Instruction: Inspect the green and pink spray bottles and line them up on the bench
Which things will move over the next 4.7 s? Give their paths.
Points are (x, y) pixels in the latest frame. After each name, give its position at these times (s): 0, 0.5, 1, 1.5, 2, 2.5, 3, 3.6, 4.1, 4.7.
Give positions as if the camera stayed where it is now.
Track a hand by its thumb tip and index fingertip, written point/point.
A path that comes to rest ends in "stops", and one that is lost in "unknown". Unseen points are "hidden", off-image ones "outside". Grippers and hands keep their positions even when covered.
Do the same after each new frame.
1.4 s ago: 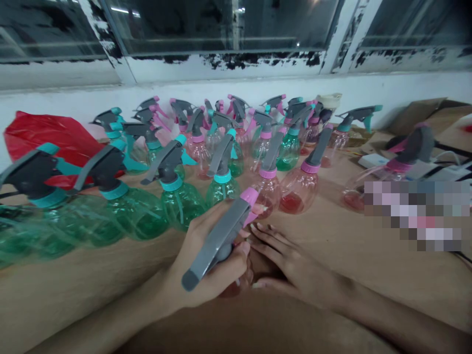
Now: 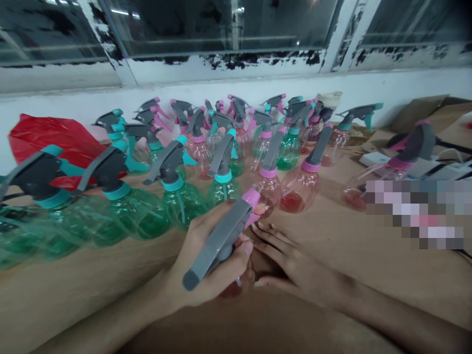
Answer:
pink spray bottle with grey trigger head: (230, 252) (231, 252) (263, 251) (381, 237) (350, 182) (336, 168) (342, 169) stops
pink spray bottle with grey trigger head: (386, 173) (386, 173) (386, 173) (386, 173) (386, 173) (386, 173) (386, 173) (461, 159) (399, 224) (228, 245)
left hand: (244, 244)/(251, 238) (246, 243)/(254, 239) (283, 239)/(286, 228) (436, 238)/(417, 187) (304, 240)/(308, 220) (288, 240)/(292, 226) (295, 243)/(301, 226) (331, 257)/(341, 234) (341, 239)/(336, 207) (242, 232)/(240, 203)
right hand: (261, 285)/(249, 238) (261, 286)/(249, 239) (275, 321)/(264, 241) (352, 264)/(345, 226) (343, 195)/(353, 174) (333, 179)/(340, 160) (423, 170)/(417, 168) (380, 170)/(384, 162) (340, 242)/(353, 204) (197, 325)/(221, 243)

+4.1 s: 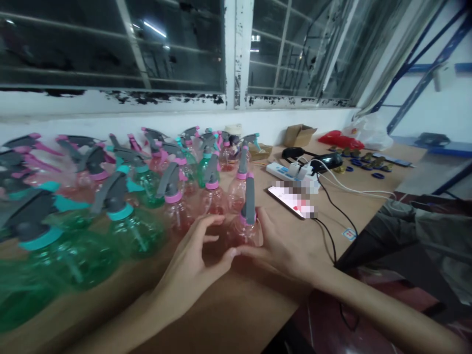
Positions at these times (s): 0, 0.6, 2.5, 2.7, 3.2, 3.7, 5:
pink spray bottle with grey trigger head: (246, 225) (116, 302) (85, 310) (86, 311) (89, 310) (89, 310) (84, 311)
left hand: (228, 247)/(224, 221) (126, 279)/(124, 248) (96, 293)/(119, 262) (97, 298)/(127, 254) (100, 298)/(131, 251) (100, 298)/(129, 257) (97, 293)/(114, 280)
right hand: (234, 249)/(243, 214) outside/(116, 300) (185, 288)/(175, 283) stops

